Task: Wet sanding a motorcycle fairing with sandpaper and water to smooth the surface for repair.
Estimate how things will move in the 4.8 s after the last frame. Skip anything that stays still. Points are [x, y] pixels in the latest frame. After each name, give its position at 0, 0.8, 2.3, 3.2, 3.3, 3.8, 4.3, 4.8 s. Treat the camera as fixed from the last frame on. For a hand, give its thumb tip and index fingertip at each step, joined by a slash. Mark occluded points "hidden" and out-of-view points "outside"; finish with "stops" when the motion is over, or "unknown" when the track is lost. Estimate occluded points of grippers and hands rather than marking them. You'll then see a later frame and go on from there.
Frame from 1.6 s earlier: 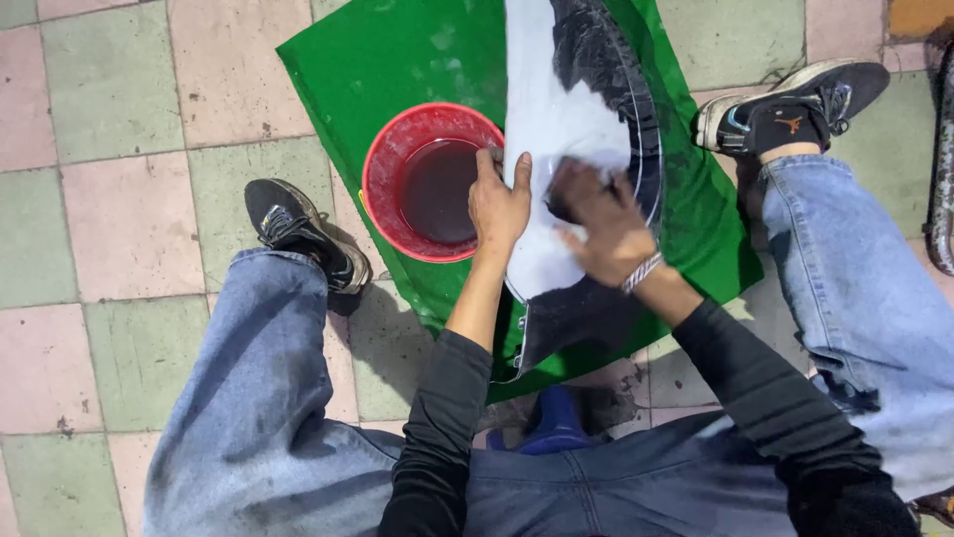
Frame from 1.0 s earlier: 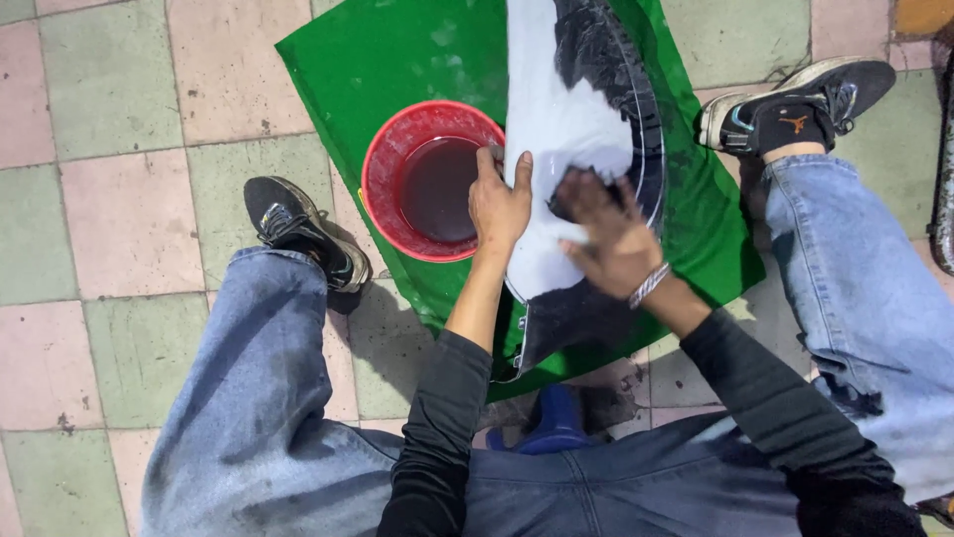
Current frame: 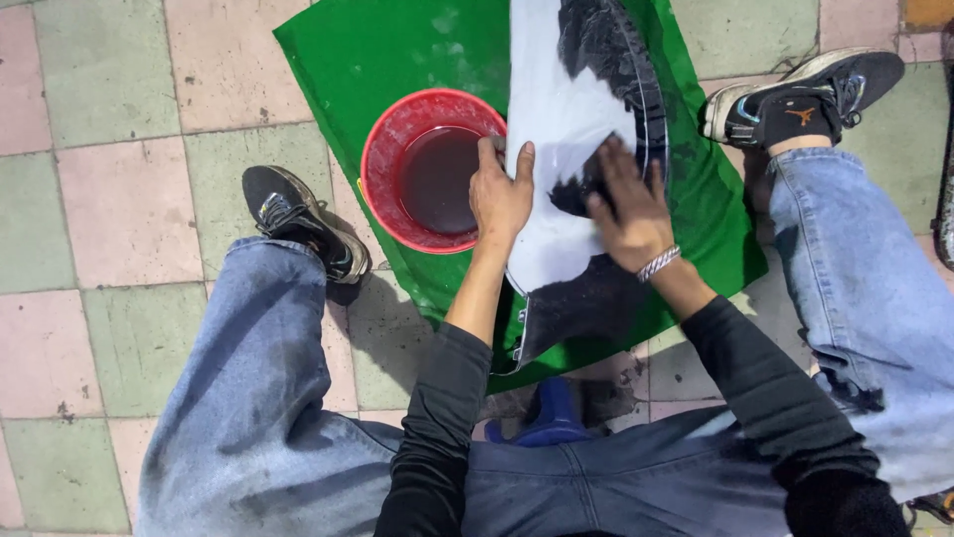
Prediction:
small dark sandpaper piece: [614, 161] [585, 193] [630, 160] [622, 196] [636, 173] [609, 160] [587, 192] [579, 184]
right hand: [589, 198]/[600, 147] [553, 257]/[558, 194] [589, 179]/[627, 143] [575, 218]/[614, 181] [593, 190]/[632, 158] [555, 191]/[603, 147] [530, 243]/[570, 189] [529, 235]/[566, 180]

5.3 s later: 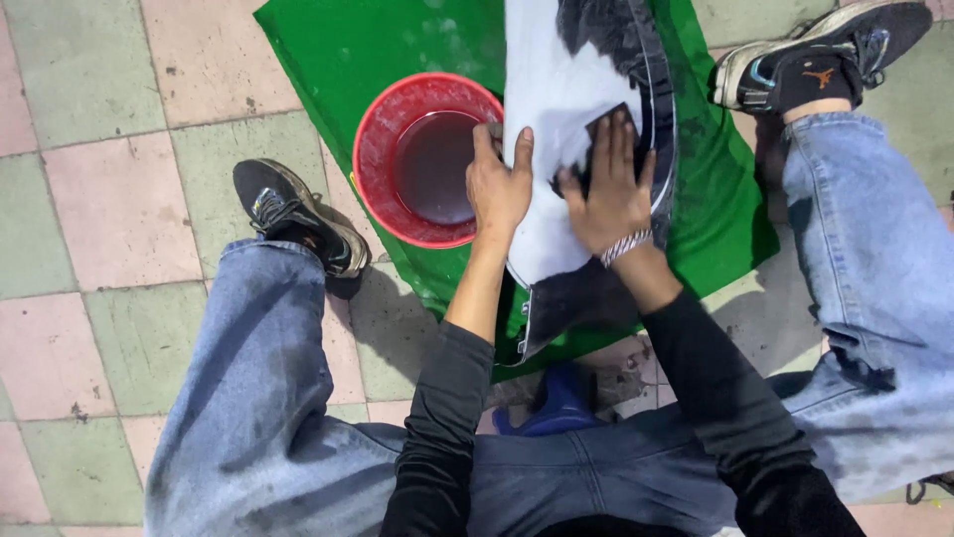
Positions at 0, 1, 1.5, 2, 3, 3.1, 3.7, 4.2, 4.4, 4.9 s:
small dark sandpaper piece: [610, 133] [576, 179] [589, 155] [598, 136] [589, 146] [595, 151] [602, 153] [583, 175] [617, 139] [605, 144]
left hand: [528, 133]/[504, 132] [525, 135]/[503, 133] [524, 133]/[504, 135] [524, 131]/[502, 131] [530, 146]/[499, 139] [535, 151]/[498, 142] [531, 206]/[492, 186] [556, 210]/[516, 113] stops
right hand: [560, 173]/[603, 121] [524, 230]/[564, 172] [541, 193]/[579, 140] [555, 170]/[588, 121] [570, 208]/[578, 142] [584, 217]/[579, 150] [573, 240]/[572, 170] [580, 239]/[577, 179] [593, 195]/[612, 132] [581, 216]/[587, 149]

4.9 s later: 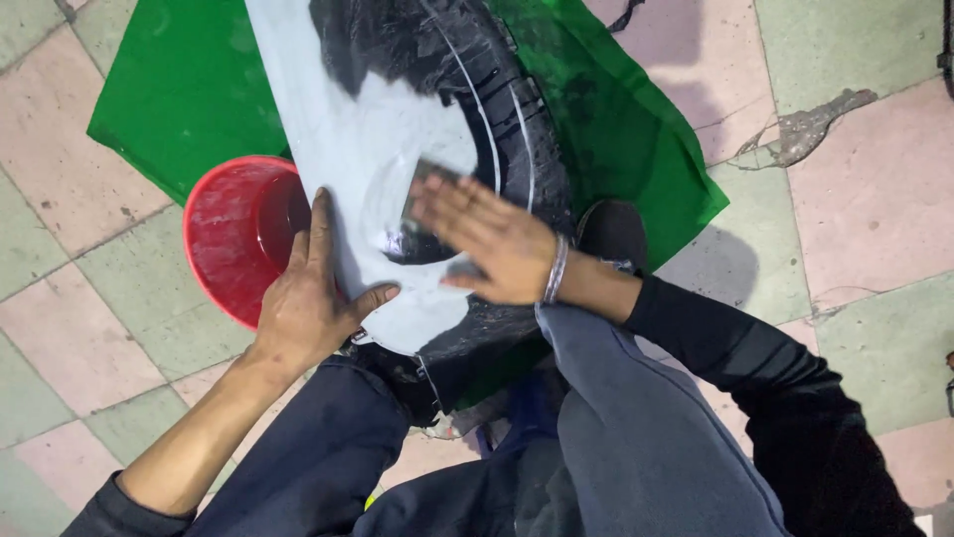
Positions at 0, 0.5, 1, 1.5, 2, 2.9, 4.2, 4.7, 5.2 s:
small dark sandpaper piece: [435, 194] [425, 220] [434, 199] [416, 230] [382, 141] [375, 170] [324, 231] [356, 213] [412, 239]
left hand: [397, 290]/[317, 191] [399, 291]/[320, 190] [400, 286]/[321, 187] [400, 297]/[325, 190] [418, 239]/[410, 153] [397, 249]/[399, 174] [319, 258]/[318, 258] [332, 261]/[346, 225] [386, 271]/[417, 245]
right hand: [436, 281]/[414, 209] [436, 280]/[394, 221] [435, 272]/[409, 210] [420, 283]/[391, 237] [442, 264]/[471, 148] [445, 281]/[467, 144] [473, 242]/[440, 144] [473, 272]/[445, 161] [468, 261]/[439, 153]

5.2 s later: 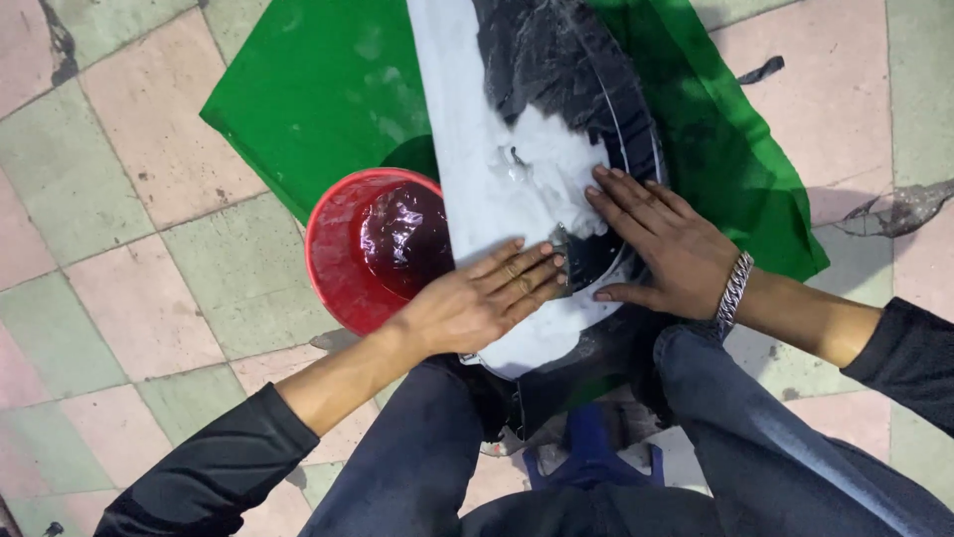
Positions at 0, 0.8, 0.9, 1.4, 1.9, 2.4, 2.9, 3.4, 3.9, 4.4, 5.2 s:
small dark sandpaper piece: [540, 270] [539, 229] [556, 278] [557, 285] [557, 285] [557, 285] [557, 285] [572, 238] [543, 281] [572, 210] [549, 278]
left hand: [527, 303]/[559, 281] [553, 303]/[564, 251] [553, 338]/[574, 294] unknown
right hand: [592, 299]/[585, 191] [590, 300]/[582, 193] [591, 302]/[583, 194] [600, 296]/[596, 194] [603, 305]/[600, 200] [601, 299]/[599, 189] [605, 301]/[605, 192] [559, 325]/[554, 252] [549, 355]/[524, 297] [561, 283]/[550, 211] [549, 362]/[522, 295]

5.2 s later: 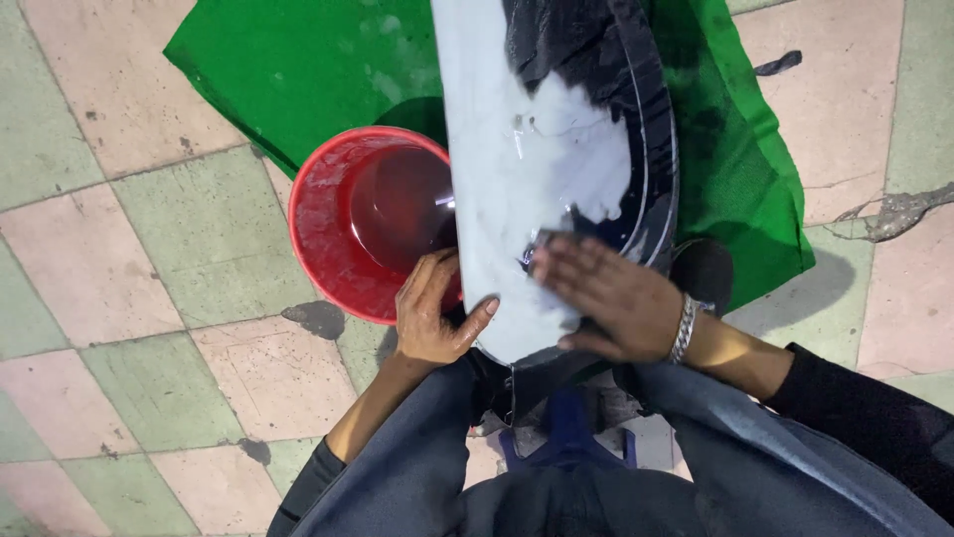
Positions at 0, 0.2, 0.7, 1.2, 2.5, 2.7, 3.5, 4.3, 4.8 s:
small dark sandpaper piece: [558, 258] [591, 192] [563, 240] [574, 221] [553, 246] [587, 211] [586, 207] [572, 251] [596, 200]
right hand: [551, 346]/[531, 274] [564, 283]/[560, 202] [553, 304]/[537, 250] [553, 309]/[544, 237] [542, 316]/[525, 256] [556, 299]/[557, 215] [554, 286]/[557, 199] [544, 318]/[539, 241] [566, 256]/[570, 178]

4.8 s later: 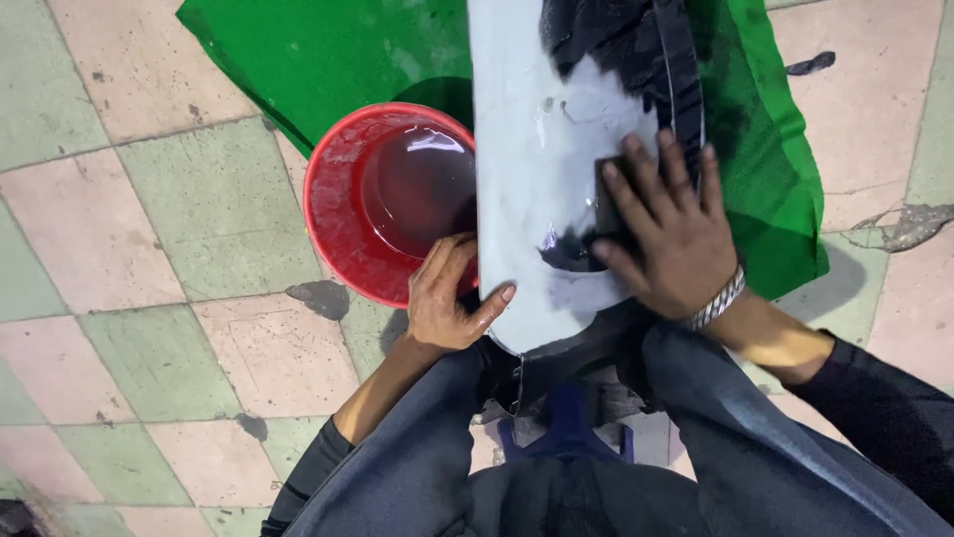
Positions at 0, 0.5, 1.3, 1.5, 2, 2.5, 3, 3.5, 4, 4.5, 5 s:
small dark sandpaper piece: [625, 191] [610, 207] [594, 227] [619, 200] [607, 195] [599, 222] [594, 216] [590, 226] [618, 179] [572, 245] [623, 175]
right hand: [589, 247]/[601, 167] [570, 294]/[582, 199] [566, 311]/[578, 229] [573, 286]/[598, 196] [582, 281]/[587, 201] [575, 314]/[578, 225] [579, 301]/[573, 226] [565, 321]/[569, 237] [584, 262]/[599, 177] [558, 339]/[550, 261] [582, 259]/[604, 168]

